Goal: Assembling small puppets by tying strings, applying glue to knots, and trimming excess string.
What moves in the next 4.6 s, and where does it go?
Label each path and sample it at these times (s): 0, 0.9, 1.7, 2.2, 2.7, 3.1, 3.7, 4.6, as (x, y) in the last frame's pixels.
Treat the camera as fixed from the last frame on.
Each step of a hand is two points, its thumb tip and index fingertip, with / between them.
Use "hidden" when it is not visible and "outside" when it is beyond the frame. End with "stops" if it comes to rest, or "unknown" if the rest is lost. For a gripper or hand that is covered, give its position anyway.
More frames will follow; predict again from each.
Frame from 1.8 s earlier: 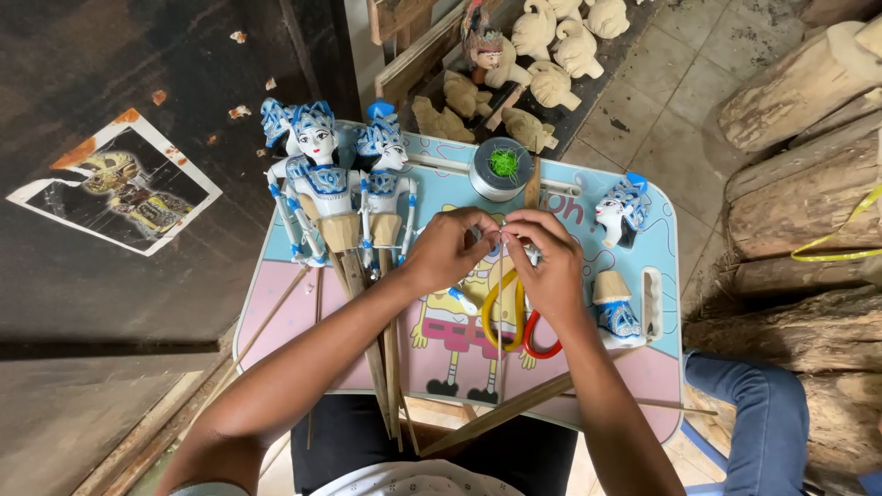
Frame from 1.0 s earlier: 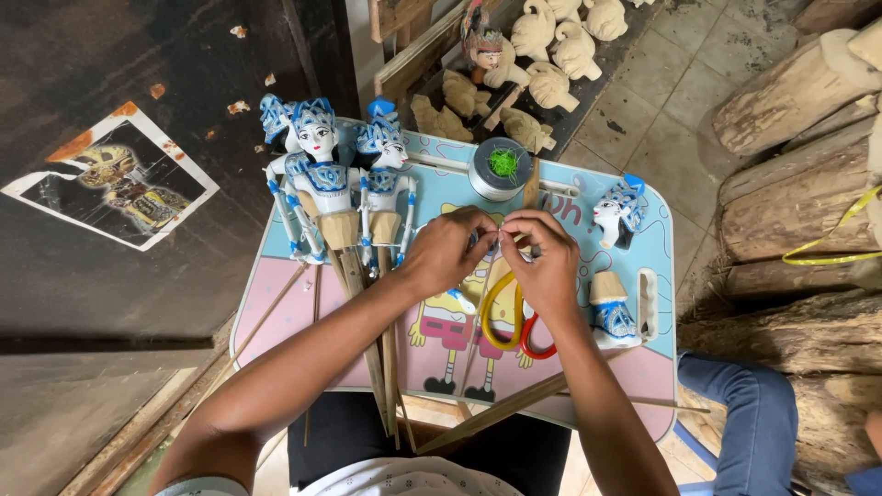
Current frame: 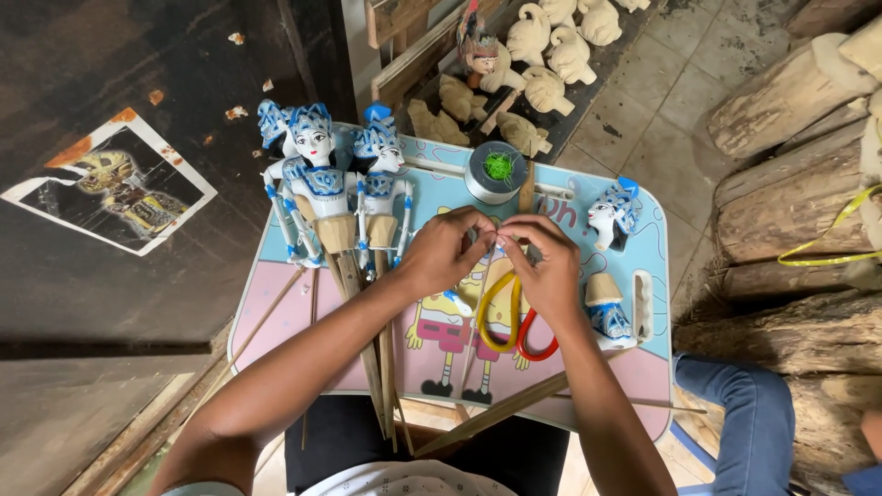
blue and white jointed puppet arm: (526, 249) (499, 250) (499, 243) (504, 244) (500, 248) (503, 251) (499, 244) (493, 233)
left hand: (485, 240)/(491, 236) (485, 240)/(494, 233) (486, 233)/(497, 227) (486, 234)/(493, 228) (489, 241)/(491, 241) (486, 231)/(490, 245) (484, 239)/(477, 254) (481, 238)/(475, 252)
right hand: (502, 233)/(497, 231) (502, 238)/(501, 232) (508, 230)/(502, 217) (494, 236)/(490, 225) (503, 233)/(499, 226) (498, 234)/(495, 233) (487, 245)/(482, 247) (484, 246)/(477, 247)

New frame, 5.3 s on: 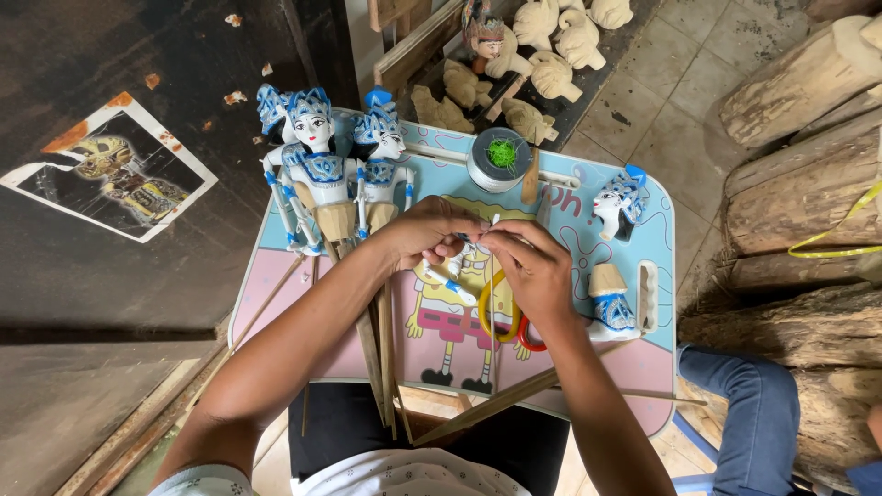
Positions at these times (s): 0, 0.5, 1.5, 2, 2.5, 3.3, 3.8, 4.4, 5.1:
blue and white jointed puppet arm: (496, 220) (498, 217) (529, 247) (532, 249) (528, 242) (527, 238) (524, 240) (518, 255) (516, 268)
thin wooden control rod: (492, 317) (501, 311) (497, 308) (499, 310) (499, 309) (498, 307) (487, 306) (481, 304) (444, 288)
left hand: (488, 227)/(479, 241) (491, 225)/(495, 221) (492, 233)/(500, 224) (486, 235)/(498, 229) (488, 224)/(498, 220) (488, 221)/(493, 217) (486, 218)/(493, 217) (492, 239)/(498, 216) (487, 238)/(488, 221)
right hand: (487, 235)/(481, 240) (498, 224)/(494, 225) (504, 224)/(502, 222) (503, 229)/(501, 223) (502, 229)/(499, 225) (502, 223)/(501, 221) (500, 224)/(499, 221) (496, 224)/(500, 210) (495, 232)/(500, 207)

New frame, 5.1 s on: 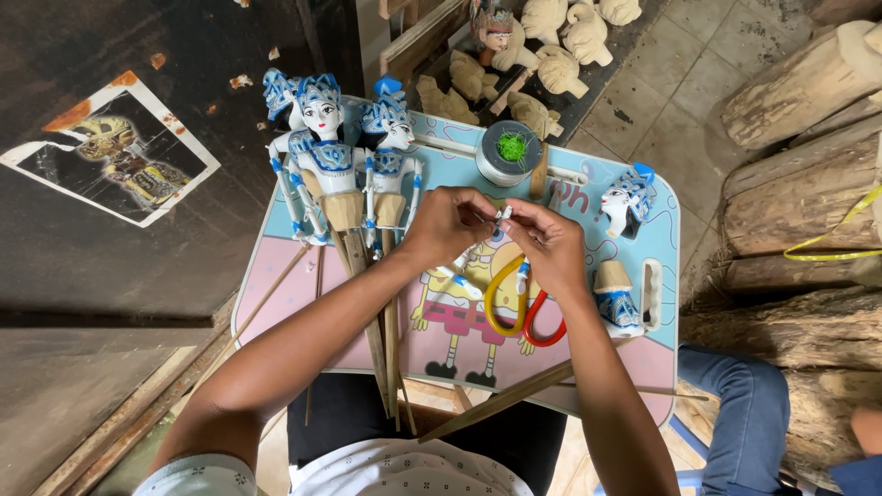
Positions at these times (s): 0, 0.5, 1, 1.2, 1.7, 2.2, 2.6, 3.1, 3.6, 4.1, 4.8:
blue and white jointed puppet arm: (524, 263) (524, 261) (529, 264) (530, 264) (518, 271) (520, 271) (516, 272) (523, 278) (522, 271) (529, 285) (538, 300)
thin wooden control rod: (451, 281) (441, 287) (434, 289) (430, 291) (439, 285) (440, 283) (443, 285) (429, 290) (435, 294) (448, 308) (450, 308)
left hand: (495, 232)/(497, 215) (489, 228)/(494, 206) (485, 224)/(490, 206) (485, 223)/(492, 208) (487, 222)/(493, 194) (494, 225)/(501, 206) (495, 233)/(501, 211) (489, 218)/(496, 199) (488, 225)/(499, 219) (505, 246)/(522, 234) (476, 249)/(452, 248)
right hand: (503, 226)/(509, 201) (508, 221)/(513, 198) (517, 213)/(526, 198) (523, 210)/(531, 195) (509, 220)/(515, 204) (508, 223)/(511, 211) (516, 234)/(513, 218) (521, 236)/(524, 224) (527, 228)/(533, 219) (545, 224)/(538, 218) (499, 236)/(491, 229)

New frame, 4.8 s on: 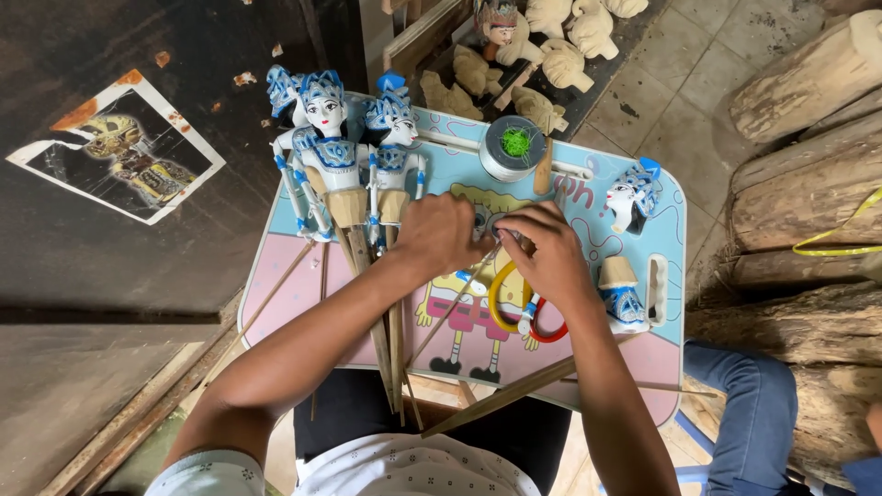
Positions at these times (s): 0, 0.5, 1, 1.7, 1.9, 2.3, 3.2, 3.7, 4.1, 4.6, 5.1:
small bundle of white string: hidden (485, 180) (521, 202) (479, 150) (472, 149) (482, 164) (510, 195) (512, 210) (487, 185) (478, 163) (466, 149)
left hand: (480, 245)/(456, 244) (481, 194)/(477, 199) (512, 212)/(514, 208) (475, 158)/(478, 157) (466, 156)/(473, 161) (482, 177)/(478, 171) (513, 217)/(506, 191) (506, 222)/(508, 201) (485, 193)/(491, 181) (470, 161)/(476, 155) (451, 148)/(458, 144)
right hand: (503, 232)/(495, 225) (509, 232)/(499, 226) (515, 220)/(522, 213) (529, 208)/(529, 206) (535, 214)/(537, 207) (515, 217)/(497, 204) (518, 210)/(525, 189) (537, 202)/(530, 197) (602, 189)/(588, 193) (624, 190)/(612, 191) (649, 195)/(641, 192)

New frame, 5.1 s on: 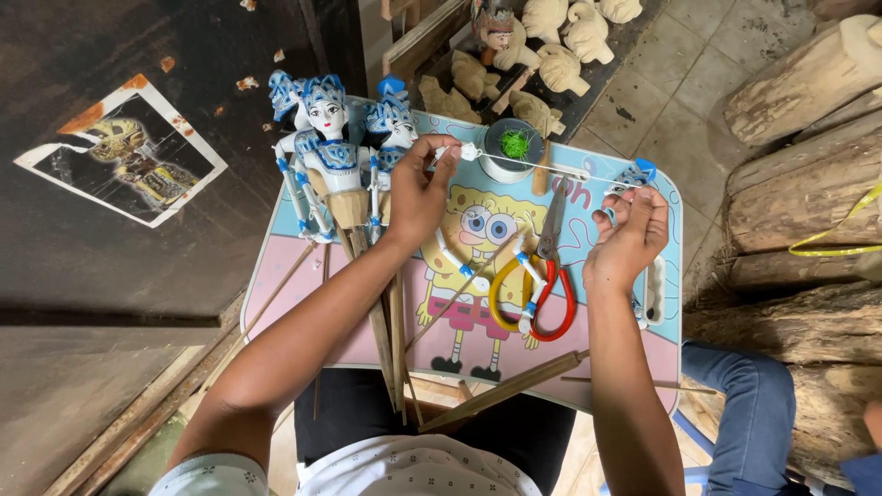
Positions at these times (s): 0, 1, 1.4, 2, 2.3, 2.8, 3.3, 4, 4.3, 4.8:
scissors with yellow and red handles: (542, 269) (542, 269) (540, 265) (543, 260) (543, 257) (514, 267) (531, 235) (521, 255) (520, 258) (520, 244)
blue and white jointed puppet arm: (536, 284) (536, 284) (536, 284) (547, 281) (543, 283) (519, 311) (534, 328) (537, 343) stops
small bundle of white string: (464, 152) (444, 148) (466, 155) (465, 148) (466, 150) (464, 148) (461, 145) (452, 138) (452, 139) (463, 151)
left hand: (450, 151)/(457, 146) (455, 147)/(448, 139) (479, 161)/(465, 149) (471, 152)/(473, 148) (470, 154)/(476, 150) (470, 151)/(474, 152) (465, 147)/(470, 151) (456, 140)/(463, 141) (456, 140)/(461, 141) (468, 154)/(471, 152)
right hand: (644, 195)/(636, 192) (558, 245)/(553, 262) (549, 227)/(568, 240) (537, 232)/(552, 221) (538, 225)/(553, 227) (535, 277)/(517, 218) (524, 266)/(552, 191) (531, 246)/(485, 246) (528, 244)/(483, 249) (514, 235)/(499, 240)

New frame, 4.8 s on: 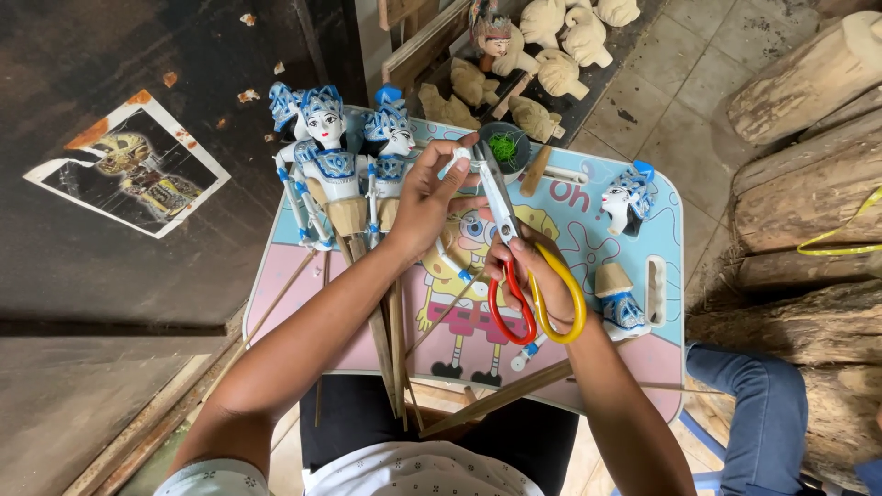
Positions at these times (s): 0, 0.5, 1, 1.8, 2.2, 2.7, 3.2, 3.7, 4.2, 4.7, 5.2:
scissors with yellow and red handles: (517, 248) (516, 249) (520, 250) (512, 247) (538, 237) (539, 237) (537, 251) (520, 253) (519, 257) (518, 265) (518, 265)
thin wooden control rod: (458, 299) (458, 299) (458, 299) (458, 299) (458, 299) (458, 299) (458, 299) (454, 312) (443, 315) stops
small bundle of white string: (459, 157) (459, 170) (456, 171) (461, 176) (464, 175) (466, 177) (470, 187) (476, 182) (479, 189) (477, 181) (436, 173)
left hand: (463, 160)/(466, 158) (472, 171)/(479, 181) (465, 172)/(477, 181) (473, 177)/(481, 188) (472, 175)/(483, 184) (481, 177)/(484, 170) (486, 190)/(485, 178) (493, 191)/(489, 171) (501, 201)/(498, 177) (498, 192)/(492, 164) (466, 176)/(466, 158)
right hand: (510, 240)/(496, 245) (515, 233)/(496, 241) (535, 231)/(500, 243) (513, 234)/(498, 247) (547, 225)/(521, 234) (517, 256)/(541, 185) (519, 248)/(568, 194) (508, 256)/(533, 217) (507, 253)/(527, 219) (499, 233)/(490, 223) (557, 205)/(542, 218)

